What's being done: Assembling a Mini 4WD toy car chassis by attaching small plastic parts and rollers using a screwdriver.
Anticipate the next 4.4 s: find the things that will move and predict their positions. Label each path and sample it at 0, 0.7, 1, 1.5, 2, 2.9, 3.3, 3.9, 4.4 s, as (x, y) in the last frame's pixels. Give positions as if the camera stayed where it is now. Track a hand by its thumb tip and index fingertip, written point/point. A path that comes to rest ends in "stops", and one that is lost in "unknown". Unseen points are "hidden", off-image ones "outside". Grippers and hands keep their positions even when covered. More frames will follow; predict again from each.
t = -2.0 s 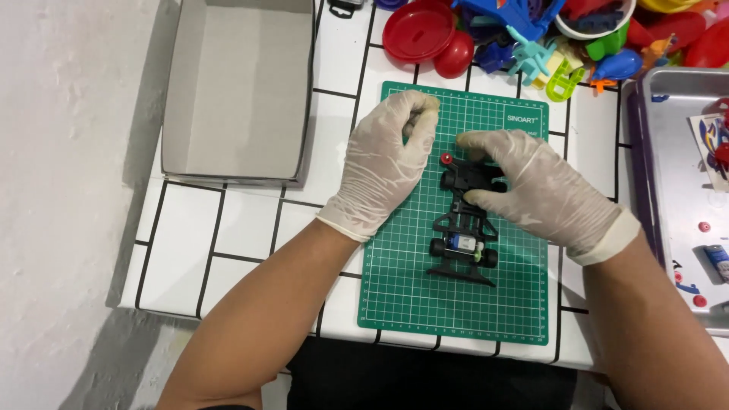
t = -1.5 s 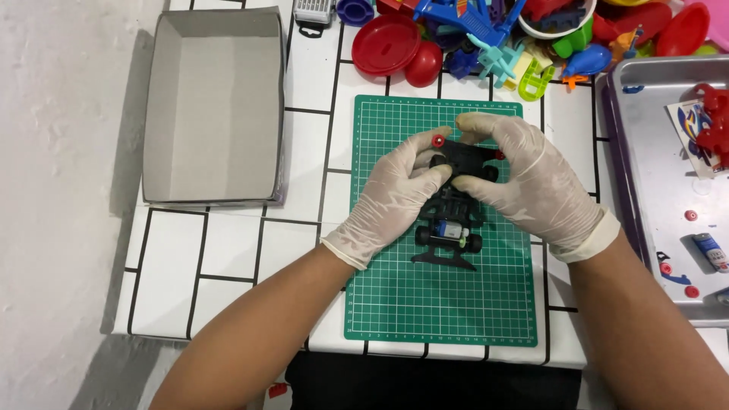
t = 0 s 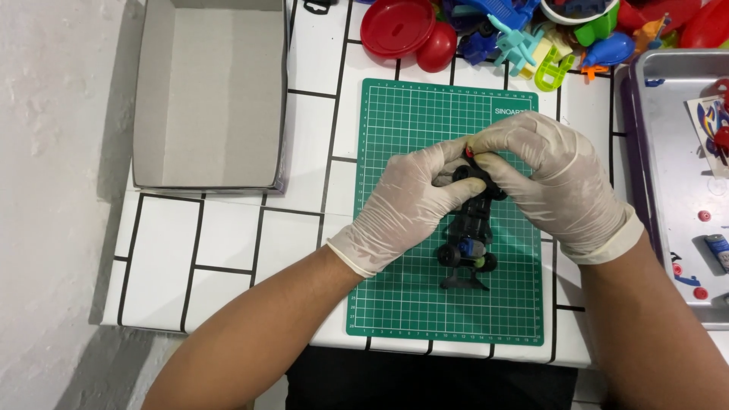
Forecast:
black Mini 4WD chassis: (470, 221) (472, 220) (471, 220) (469, 221) (469, 221) (471, 221) (473, 222) (460, 172) (464, 166)
left hand: (486, 186)/(484, 131) (486, 187)/(485, 132) (486, 186)/(484, 132) (484, 186)/(484, 133) (484, 186)/(483, 132) (485, 188)/(488, 136) (484, 190)/(487, 140) (452, 135)/(446, 97) (458, 134)/(447, 89)
right hand: (476, 152)/(472, 142) (478, 144)/(479, 140) (476, 145)/(477, 138) (474, 144)/(473, 138) (474, 144)/(476, 139) (478, 147)/(481, 144) (477, 153)/(481, 152) (523, 108)/(521, 123) (484, 140)/(529, 70)

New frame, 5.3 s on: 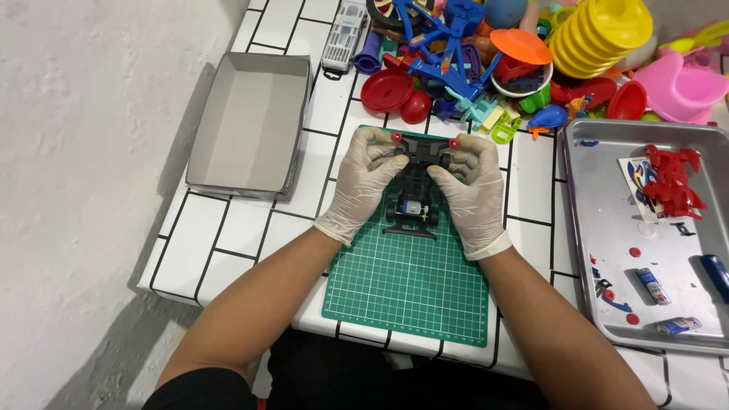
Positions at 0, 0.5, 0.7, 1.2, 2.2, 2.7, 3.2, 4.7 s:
black Mini 4WD chassis: (417, 186) (419, 185) (419, 185) (420, 185) (422, 188) (415, 184) (415, 186) (421, 200)
left hand: (409, 155)/(391, 132) (411, 155)/(392, 131) (408, 155)/(386, 125) (410, 153)/(388, 114) (415, 163)/(400, 120) (405, 157)/(389, 118) (408, 157)/(389, 136) (407, 177)/(386, 127)
right hand: (429, 167)/(460, 134) (428, 165)/(461, 135) (428, 166)/(469, 133) (433, 162)/(461, 134) (455, 155)/(465, 135) (465, 155)/(466, 127) (475, 158)/(465, 140) (496, 143)/(485, 167)

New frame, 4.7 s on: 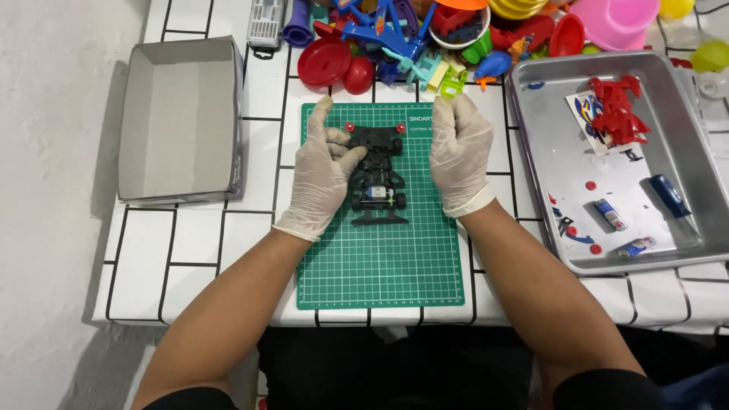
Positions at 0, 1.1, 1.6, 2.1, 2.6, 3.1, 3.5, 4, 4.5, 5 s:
small red roller: (590, 186) (590, 186) (596, 186) (584, 165) (425, 170) (414, 179) (413, 180) (408, 217) stops
left hand: (361, 151)/(328, 102) (321, 119)/(330, 101) (335, 121)/(345, 101) (356, 132)/(365, 117) (404, 170)/(402, 163) (412, 175)/(404, 177) (411, 179)/(403, 182) (405, 230)/(405, 146) (404, 235)/(416, 163) (405, 234)/(416, 161)
right hand: (442, 99)/(435, 128) (657, 160)/(674, 172) (599, 187)/(600, 183) (580, 174)/(593, 155) (416, 177)/(427, 156) (404, 191)/(420, 160) (407, 188)/(415, 169) (411, 224)/(406, 210) stops

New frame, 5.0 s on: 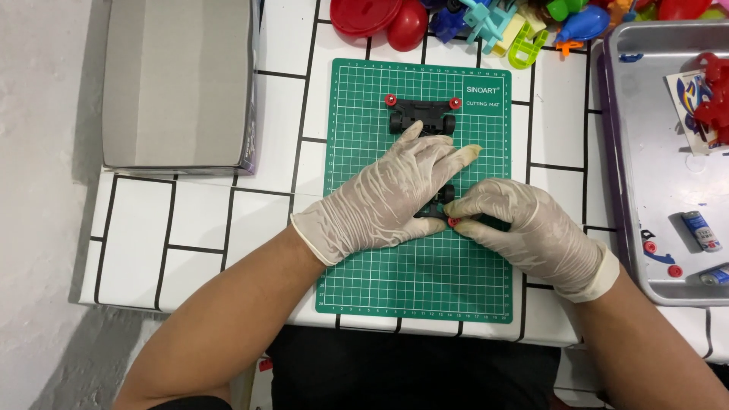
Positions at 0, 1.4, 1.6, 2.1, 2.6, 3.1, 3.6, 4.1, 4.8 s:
tiny metal screw: hidden hidden hidden hidden (663, 170) (479, 168) (475, 177) (480, 186) (487, 192)
left hand: (445, 234)/(475, 149) (476, 229)/(496, 129) (468, 210)/(471, 90) (464, 196)/(466, 89) (471, 179)/(478, 147) (469, 177)/(475, 165) (468, 174)/(477, 170) (473, 185)/(480, 180) (455, 177)/(476, 158)
right hand: (453, 229)/(448, 214) (662, 244)/(685, 216) outside (704, 201)/(698, 194) (657, 169)/(671, 168) (488, 159)/(491, 153) (485, 178)/(503, 151) (479, 180)/(489, 176) (485, 189)/(494, 186)

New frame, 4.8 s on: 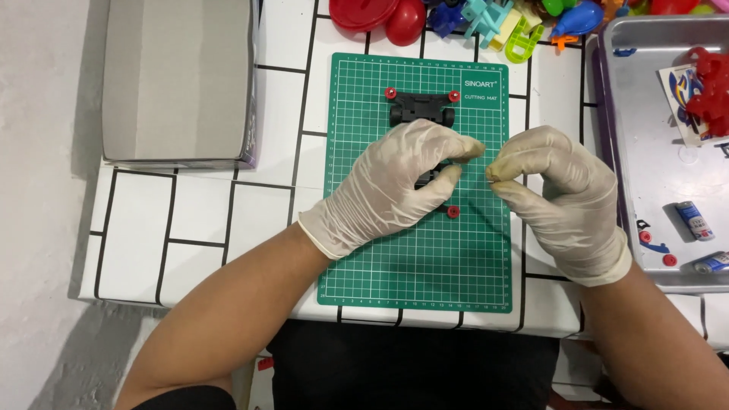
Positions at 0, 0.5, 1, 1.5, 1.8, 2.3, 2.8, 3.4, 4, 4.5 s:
tiny metal screw: (490, 181) (456, 201) (450, 207) stops
left hand: (458, 167)/(479, 148) (433, 219)/(460, 152) (438, 220)/(458, 169) (438, 222)/(456, 171) (437, 221)/(456, 169) (437, 221)/(461, 167) stops
right hand: (487, 178)/(496, 175) (462, 203)/(459, 199) (455, 208)/(455, 205) (451, 206)/(451, 205) (449, 205)/(452, 206) (454, 204)/(457, 208) (456, 214)/(444, 200) (453, 208)/(453, 208) (450, 208)/(450, 212) (454, 213)/(448, 212)

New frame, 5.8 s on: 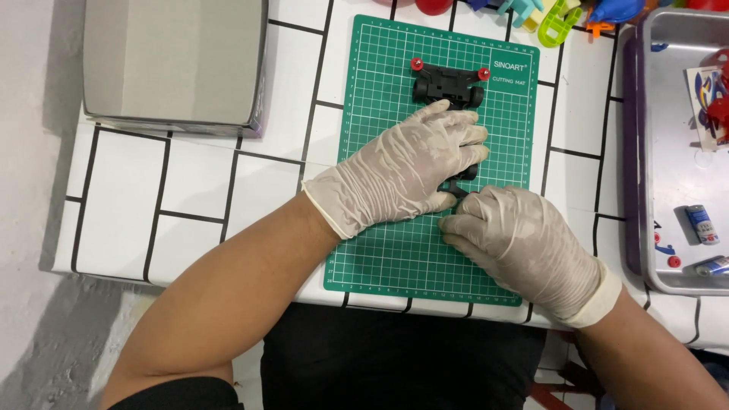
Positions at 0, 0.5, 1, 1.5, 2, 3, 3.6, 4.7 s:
tiny metal screw: hidden (523, 179) (523, 176) (526, 166) (524, 178) (525, 176) (492, 184) (493, 189)
left hand: (453, 204)/(489, 150) (519, 179)/(512, 180) (525, 175)/(524, 175) (523, 166)/(524, 165) (525, 177)/(528, 168) (516, 163)/(527, 164) (496, 174)/(494, 171) (500, 161)/(514, 141)
right hand: (446, 228)/(452, 233) (535, 183)/(535, 181) (522, 181)/(524, 172) (527, 188)/(540, 142) (514, 190)/(529, 170) (523, 183)/(533, 178) (493, 189)/(496, 186) (489, 194)/(497, 189)

